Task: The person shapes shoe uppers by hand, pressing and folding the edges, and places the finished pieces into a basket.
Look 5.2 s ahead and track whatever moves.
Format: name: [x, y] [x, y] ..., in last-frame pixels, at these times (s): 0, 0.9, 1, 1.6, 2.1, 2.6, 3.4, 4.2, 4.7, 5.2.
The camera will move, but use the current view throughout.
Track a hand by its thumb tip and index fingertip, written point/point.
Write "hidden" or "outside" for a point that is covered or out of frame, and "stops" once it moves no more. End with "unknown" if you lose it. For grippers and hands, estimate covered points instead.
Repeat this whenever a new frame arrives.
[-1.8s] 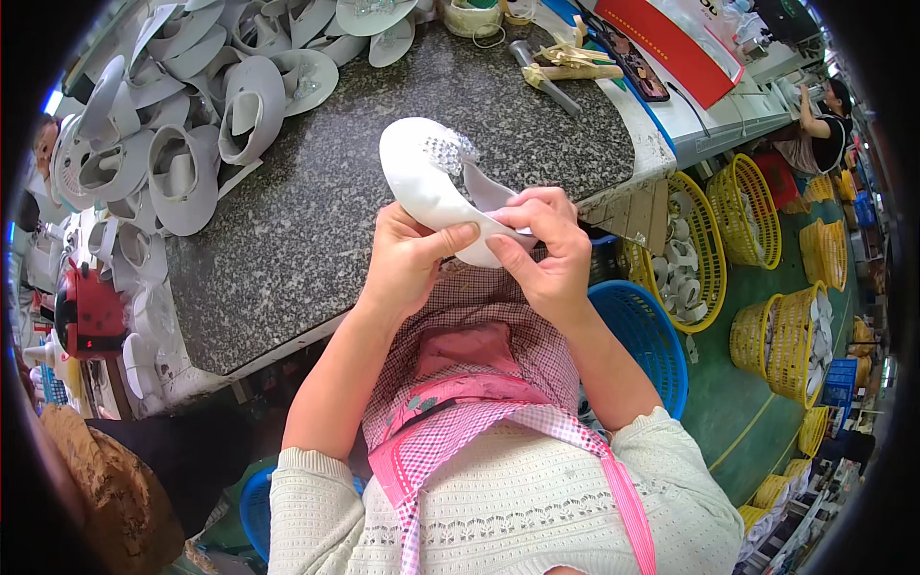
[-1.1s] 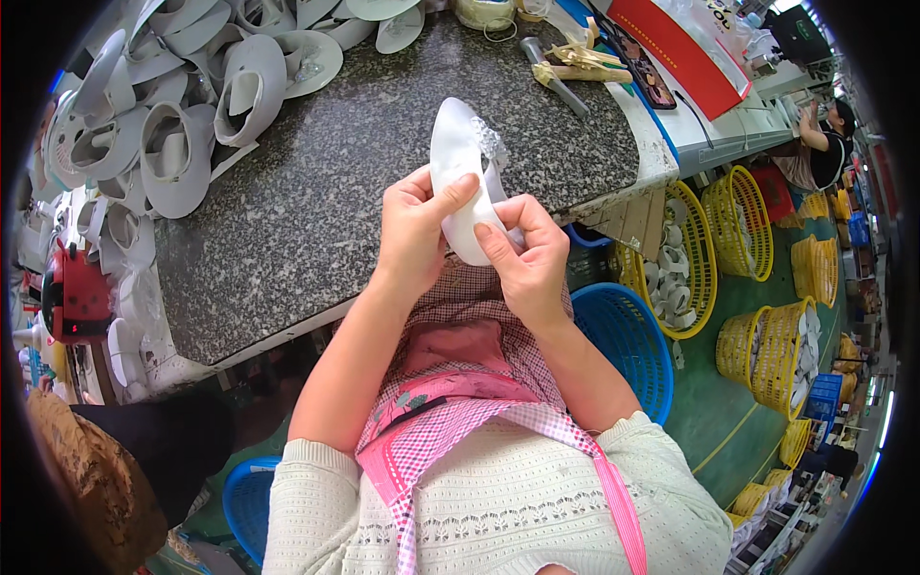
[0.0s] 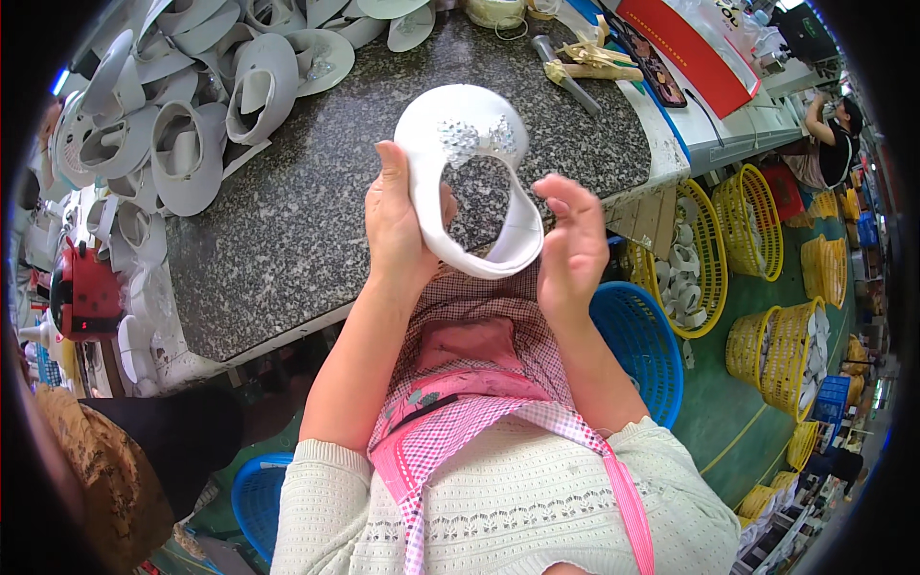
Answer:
white shoe upper with rhinestone bow: [467, 175] [472, 238] [472, 239] [490, 246] [519, 245] [556, 241] [570, 184] [470, 159] [455, 166] [492, 186]
left hand: [376, 139]/[435, 153] [469, 169]/[417, 190] [466, 174]/[415, 194] [477, 178]/[430, 192] [518, 183]/[480, 197] [551, 145]/[536, 143] [558, 256]/[556, 235] [467, 237]/[455, 220] [458, 240]/[445, 225] [489, 249]/[465, 252]
right hand: [543, 228]/[548, 183] [502, 250]/[481, 237] [497, 252]/[482, 242] [525, 235]/[504, 240] [541, 240]/[519, 246] [587, 227]/[573, 251] [589, 178]/[575, 180] [483, 186]/[483, 188] [470, 197]/[470, 197] [495, 216]/[495, 211]

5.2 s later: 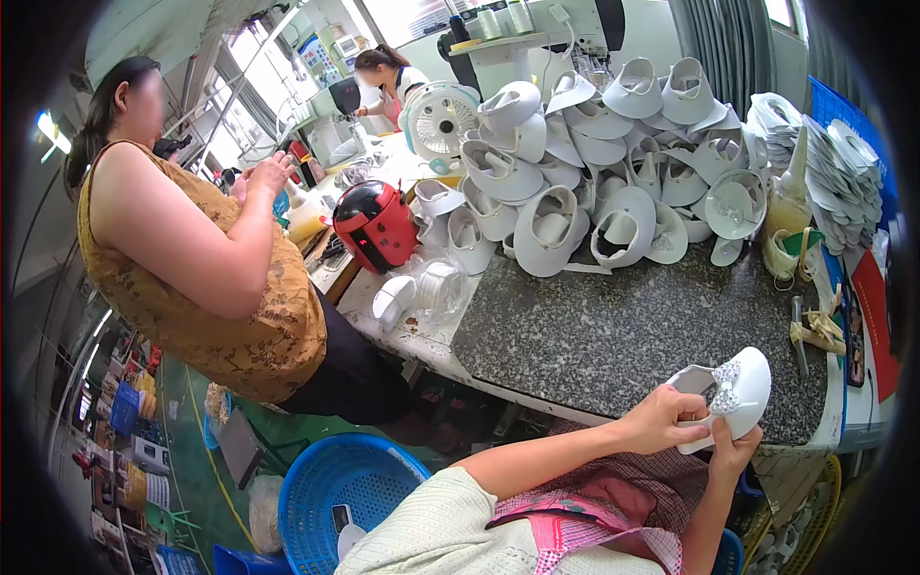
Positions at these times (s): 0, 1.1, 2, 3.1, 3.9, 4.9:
white shoe upper with rhinestone bow: [727, 397] [725, 400] [720, 394] [702, 363] [688, 371] [692, 377]
left hand: [704, 433]/[689, 428] [701, 441]/[687, 434] [694, 440]/[691, 440] [698, 407]/[679, 406] [698, 409]/[684, 417] [696, 415]/[688, 417]
right hand: [718, 416]/[718, 413] [715, 423]/[717, 416] [716, 427]/[717, 400] [721, 390]/[711, 394] [721, 363]/[706, 375] [720, 371]/[709, 378]

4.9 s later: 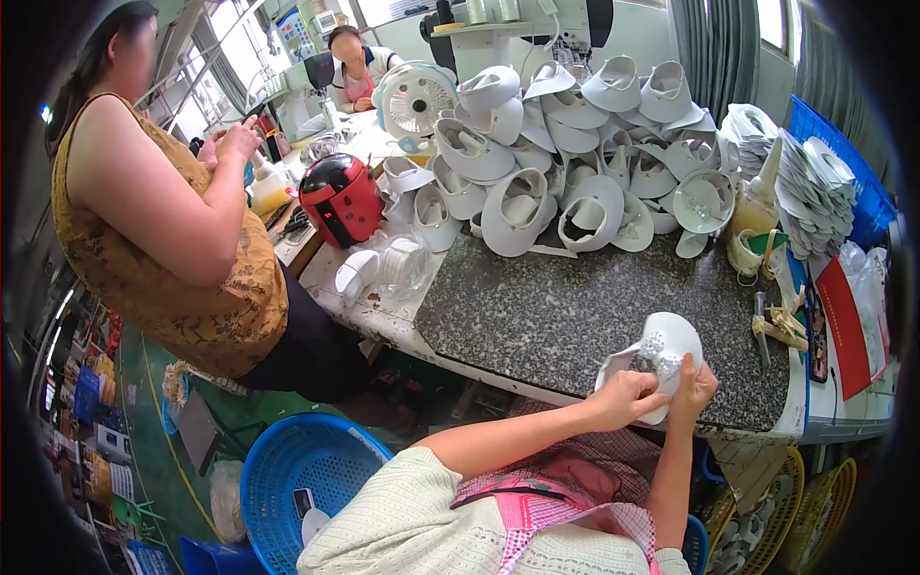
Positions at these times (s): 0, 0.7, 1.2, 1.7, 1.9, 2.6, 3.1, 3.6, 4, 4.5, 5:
white shoe upper with rhinestone bow: [657, 361] [670, 355] [677, 357] [674, 353] [683, 354] [711, 368] [753, 481] [771, 528] [736, 550] stops
blue oval plastic basket: [696, 545] [696, 545] [696, 545] [696, 545] [696, 545] [696, 545] [696, 545] [696, 545] outside outside [614, 570]
left hand: [662, 396]/[654, 399] [638, 412]/[631, 406] [631, 415]/[637, 400] [644, 413]/[640, 404] [643, 414]/[644, 398] [677, 403]/[683, 390] [778, 446]/[770, 472] [791, 458]/[788, 459] [810, 403]/[826, 394] [809, 397]/[826, 389] [807, 388]/[823, 371]
right hand: [685, 356]/[673, 363] [705, 346]/[691, 356] [712, 354]/[698, 365] [680, 378]/[677, 371] [690, 375]/[687, 369] [736, 375]/[732, 359] [789, 488]/[786, 476] [749, 557]/[739, 552] [577, 574]/[570, 574] [558, 536]/[562, 537] [594, 502]/[594, 508]

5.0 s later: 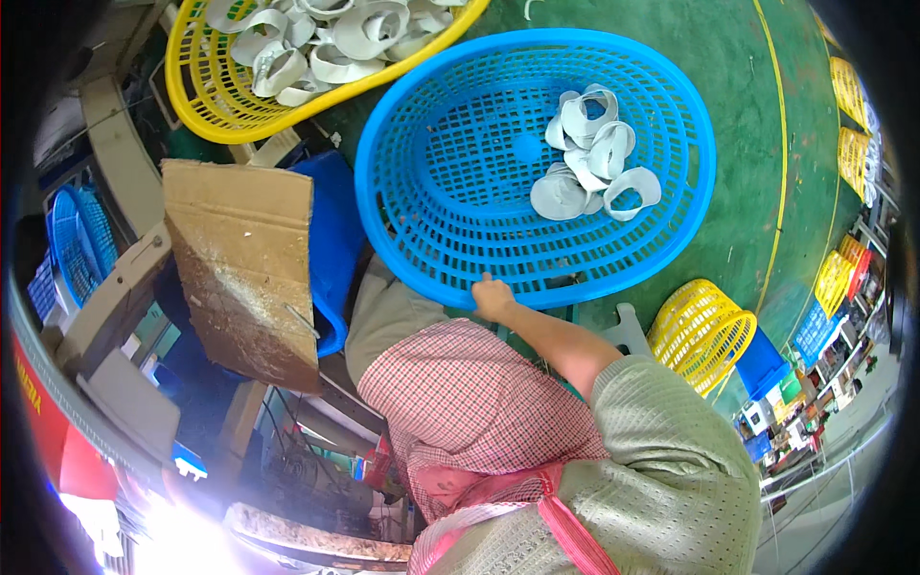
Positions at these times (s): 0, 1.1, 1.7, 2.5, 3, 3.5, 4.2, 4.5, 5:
blue oval plastic basket: [535, 168] [484, 571] stops
bunch of white shoe uppers: [594, 149] [586, 172] [595, 171] [586, 181] [429, 335] outside outside stops
left hand: [158, 461]/[125, 460] [180, 374]/[148, 360] [191, 339]/[160, 322] [184, 343]/[153, 330] [268, 511]/[193, 522] outside outside [405, 563]/outside [406, 568]/outside
right hand: [477, 315]/[480, 296] [609, 215]/[626, 203] [566, 151]/[611, 146] [592, 203]/[592, 188] [532, 369]/[476, 284] outside [382, 564]/[363, 572] outside outside/[355, 572]

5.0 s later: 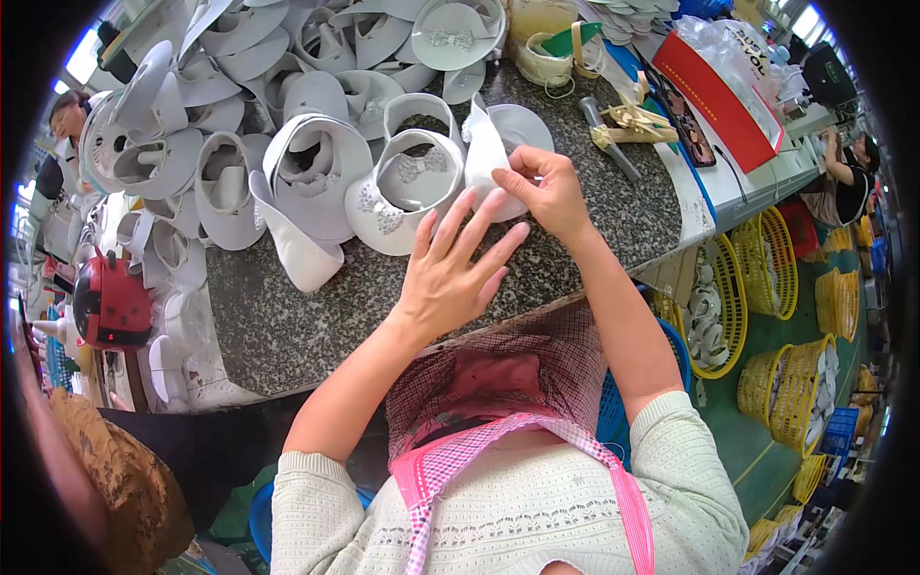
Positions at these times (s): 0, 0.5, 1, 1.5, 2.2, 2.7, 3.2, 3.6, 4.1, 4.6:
white shoe upper with rhinestone bow: [517, 147] [526, 148] [591, 144] [549, 232] [571, 210] [568, 276] [542, 274] [547, 290] [545, 265] [549, 273]
left hand: [494, 270]/[521, 232] [487, 235]/[504, 187] [482, 219]/[483, 148] [535, 209]/[527, 162] [522, 169]/[526, 156] [571, 256]/[535, 234] [557, 237]/[532, 233] [560, 242]/[540, 248] [494, 249]/[507, 235] [427, 205]/[526, 241]
right hand: [494, 170]/[509, 181] [530, 183]/[533, 180] [576, 213]/[585, 204] [567, 347]/[572, 343] [582, 286]/[582, 269] [619, 304]/[597, 283] [554, 258]/[560, 260] [559, 265]/[560, 273] [611, 229]/[577, 243] [597, 224]/[576, 228]

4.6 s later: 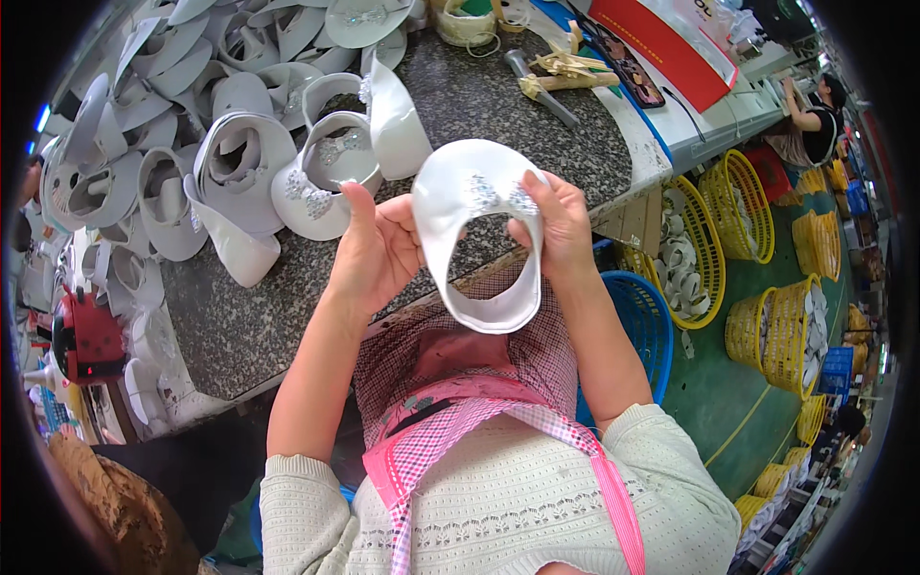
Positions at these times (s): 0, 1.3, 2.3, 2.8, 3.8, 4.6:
white shoe upper with rhinestone bow: [480, 230] [495, 234] [523, 192] [549, 185] [564, 180] [556, 177]
left hand: [338, 178]/[451, 200] [396, 171]/[467, 197] [481, 110]/[477, 143] [469, 99]/[508, 133] [578, 184]/[545, 128] [501, 134]/[548, 140]
right hand: [527, 171]/[507, 179] [547, 175]/[522, 181] [544, 264]/[535, 213] [622, 212]/[595, 188] [593, 229]/[588, 204] [585, 220]/[568, 190]

